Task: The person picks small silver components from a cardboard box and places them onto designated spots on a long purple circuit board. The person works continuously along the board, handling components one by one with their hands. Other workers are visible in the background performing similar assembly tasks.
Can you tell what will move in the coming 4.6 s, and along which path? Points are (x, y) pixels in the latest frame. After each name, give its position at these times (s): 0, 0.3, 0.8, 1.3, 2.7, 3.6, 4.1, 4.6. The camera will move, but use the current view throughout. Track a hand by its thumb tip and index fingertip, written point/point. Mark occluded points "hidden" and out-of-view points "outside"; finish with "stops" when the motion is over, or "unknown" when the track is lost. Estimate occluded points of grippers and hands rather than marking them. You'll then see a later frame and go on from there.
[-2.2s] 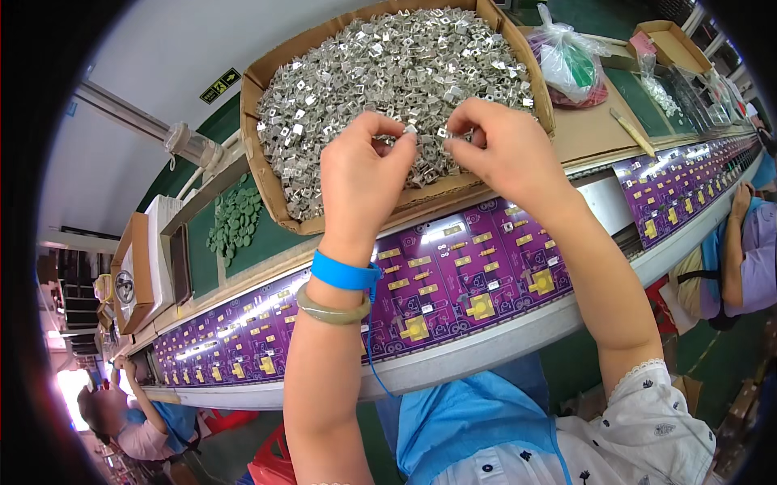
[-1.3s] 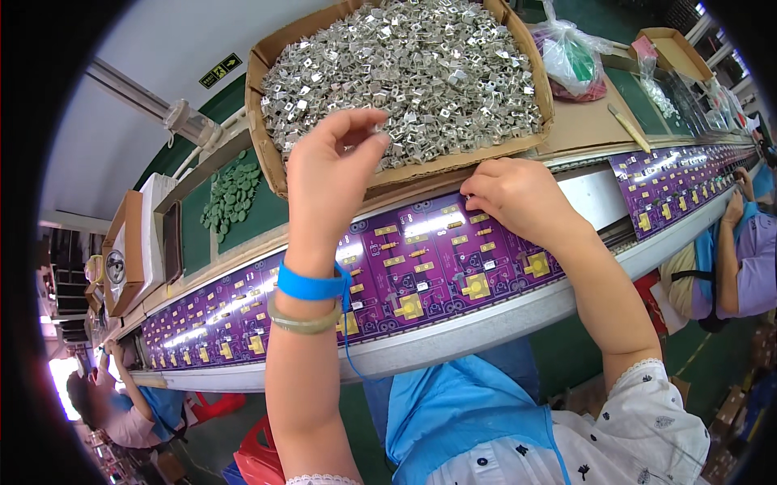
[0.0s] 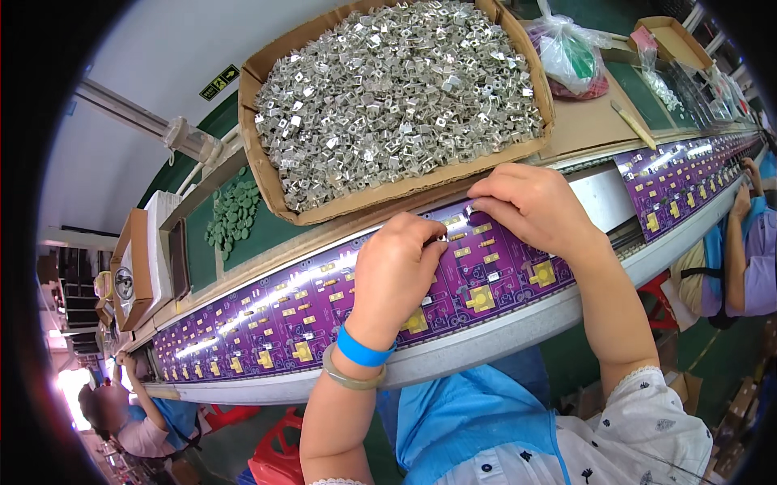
small silver component: hidden hidden hidden (416, 137) (407, 236) stops
small silver component: hidden hidden hidden (401, 158) (367, 153) (374, 262) stops
left hand: (440, 246)/(439, 231) (445, 247)/(444, 232) (449, 248)/(443, 235) (399, 166)/(395, 159) (376, 158)/(370, 142) (373, 269)/(370, 258) (366, 273)/(364, 259) (351, 168)/(350, 157)
right hand: (483, 205)/(480, 194) (485, 203)/(479, 191) (510, 120)/(501, 110) (425, 141)/(427, 135) (423, 234)/(419, 232) (413, 229)/(411, 221) (402, 77)/(404, 64) (377, 163)/(376, 150)

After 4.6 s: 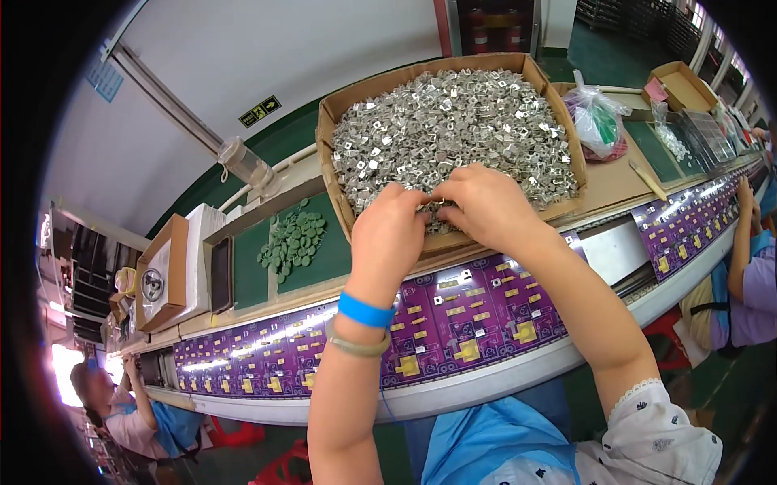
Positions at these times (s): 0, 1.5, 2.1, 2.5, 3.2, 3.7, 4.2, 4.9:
small silver component: (437, 204) (410, 291) stops
small silver component: (424, 206) (367, 293) (384, 310) stops
small silver component: hidden hidden hidden hidden (428, 196) (411, 203) (400, 186) (370, 218)
small silver component: hidden hidden hidden hidden hidden hidden (309, 264) (323, 326)
left hand: (423, 213)/(422, 203) (369, 299)/(368, 282) (383, 315)/(388, 299) (377, 300)/(380, 285) (404, 199)/(402, 198) (392, 192)/(387, 186) (319, 264)/(323, 246) (334, 325)/(335, 310)
right hand: (445, 211)/(443, 200) (418, 296)/(422, 287) (415, 250)/(416, 241) (411, 210)/(411, 203) (436, 203)/(428, 186) (420, 205)/(417, 192) (407, 193)/(402, 186) (381, 222)/(373, 206)

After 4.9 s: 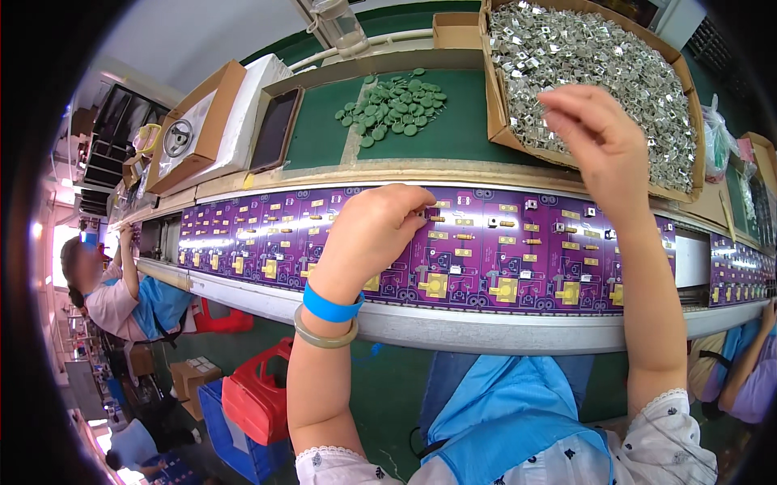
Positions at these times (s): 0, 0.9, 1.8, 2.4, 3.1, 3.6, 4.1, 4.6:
small silver component: (543, 107) (468, 198) hidden hidden (460, 200) stops
small silver component: hidden hidden (548, 117) (562, 104) (465, 165) (396, 193) stops
small silver component: hidden hidden hidden hidden (407, 61) (323, 168) (351, 191) (364, 215)
left hand: (419, 218)/(428, 200) (414, 221)/(424, 208) (519, 117)/(523, 109) (515, 115)/(518, 116) (399, 60)/(411, 56) (319, 167)/(325, 154) (349, 203)/(354, 182) (356, 220)/(363, 206)
right hand: (549, 117)/(546, 97) (477, 200)/(483, 197) (555, 125)/(558, 122) (564, 114)/(567, 107) (473, 175)/(465, 155) (398, 202)/(404, 191) (401, 199)/(401, 179) (483, 159)/(481, 145)

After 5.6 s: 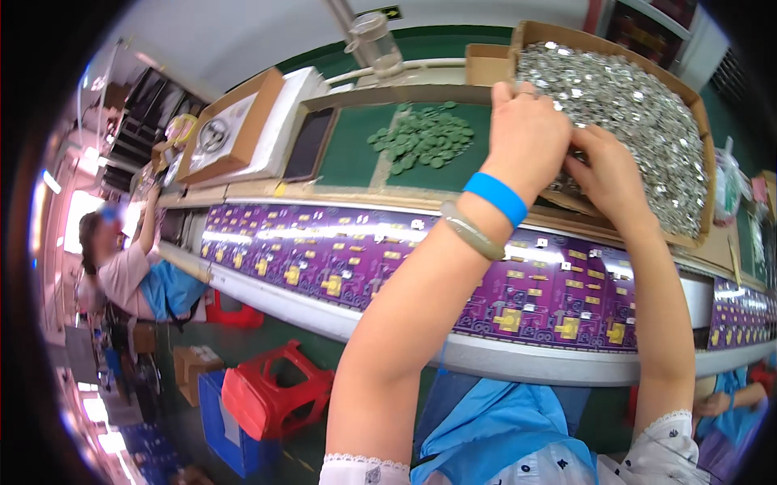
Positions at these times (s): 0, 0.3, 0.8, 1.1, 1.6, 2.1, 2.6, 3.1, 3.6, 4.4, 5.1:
small silver component: hidden hidden (549, 134) (397, 197) (369, 212) (372, 214) hidden hidden hidden hidden hidden
small silver component: hidden hidden (314, 171) (304, 214) (331, 230) (335, 234) (344, 222) hidden hidden hidden hidden
left hand: (549, 134)/(549, 131) (559, 129)/(555, 121) (315, 170)/(316, 156) (312, 220)/(314, 200) (333, 231)/(337, 220) (337, 234)/(341, 225) (341, 227)/(342, 218) (324, 226)/(322, 215) (327, 222)/(329, 210) (325, 227)/(333, 213) (591, 184)/(594, 175)
right hand: (566, 159)/(566, 143) (565, 160)/(562, 145) (558, 141)/(552, 122) (400, 204)/(392, 192) (376, 215)/(370, 205) (378, 218)/(376, 212) (384, 232)/(382, 205) (566, 451)/(568, 447) (592, 409)/(601, 409) (613, 417)/(609, 410) (605, 198)/(605, 187)

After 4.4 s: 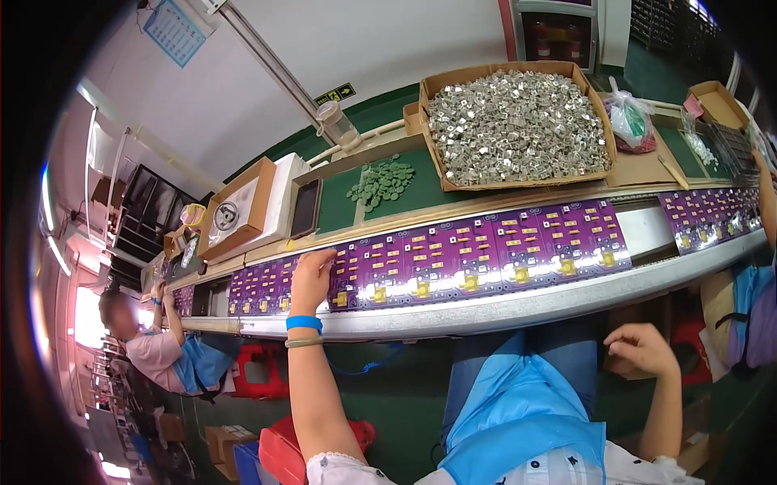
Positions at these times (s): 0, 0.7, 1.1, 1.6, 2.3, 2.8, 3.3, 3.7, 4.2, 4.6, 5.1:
long purple circuit board: (419, 263) (419, 263) (419, 263) (419, 263) (419, 263) (424, 278) (478, 242) (510, 237) (509, 243) (495, 237) (495, 237)
small silver component: hidden hidden (528, 150) (495, 163) (319, 246) (363, 259) (419, 290) (457, 287) (421, 246) (381, 241) (381, 243)
small silver component: hidden hidden (507, 153) (453, 173) hidden hidden hidden hidden hidden (342, 292) (346, 257)
left hand: (328, 264)/(332, 253) (504, 171)/(506, 165) (506, 161)/(503, 158) (454, 170)/(463, 170) (301, 304)/(295, 295) (316, 308)/(313, 304) (340, 317)/(335, 303) (357, 310)/(355, 300) (354, 307)/(352, 297) (347, 299)/(343, 288) (351, 266)/(351, 249)
right hand: (614, 350)/(608, 346) (518, 176)/(516, 169) (531, 153)/(529, 150) (501, 165)/(497, 153) (324, 247)/(324, 241) (371, 260)/(368, 253) (426, 297)/(422, 287) (465, 298)/(461, 289) (431, 250)/(424, 242) (386, 242)/(387, 241) (388, 243)/(390, 242)

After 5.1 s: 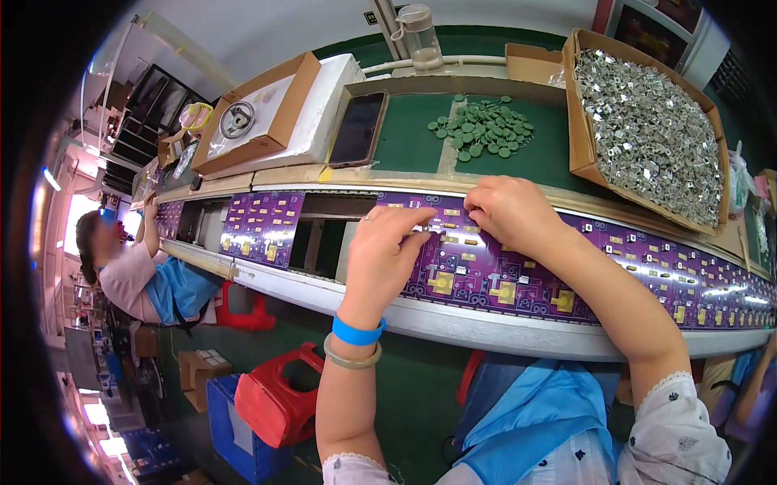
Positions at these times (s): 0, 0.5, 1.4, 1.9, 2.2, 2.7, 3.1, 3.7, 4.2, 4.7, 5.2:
small silver component: hidden hidden hidden (640, 167) (655, 151) (608, 180) (505, 184) (512, 194) hidden hidden hidden
small silver component: hidden hidden hidden hidden (635, 140) (549, 109) (369, 175) (355, 202) hidden hidden hidden
left hand: (424, 234)/(433, 211) (432, 224)/(443, 208) (639, 168)/(639, 158) (617, 160)/(615, 151) (635, 143)/(633, 135) (544, 106)/(548, 97) (363, 188)/(368, 162) (350, 207)/(350, 192) (324, 210)/(323, 195) (294, 218)/(303, 193) (280, 230)/(303, 195)
right hand: (476, 212)/(477, 211) (494, 221)/(494, 211) (647, 166)/(646, 152) (648, 172)/(649, 167) (659, 158)/(657, 146) (617, 188)/(614, 175) (516, 190)/(503, 178) (519, 203)/(511, 187) (516, 191)/(513, 172) (505, 192)/(501, 178) (501, 198)/(499, 183)

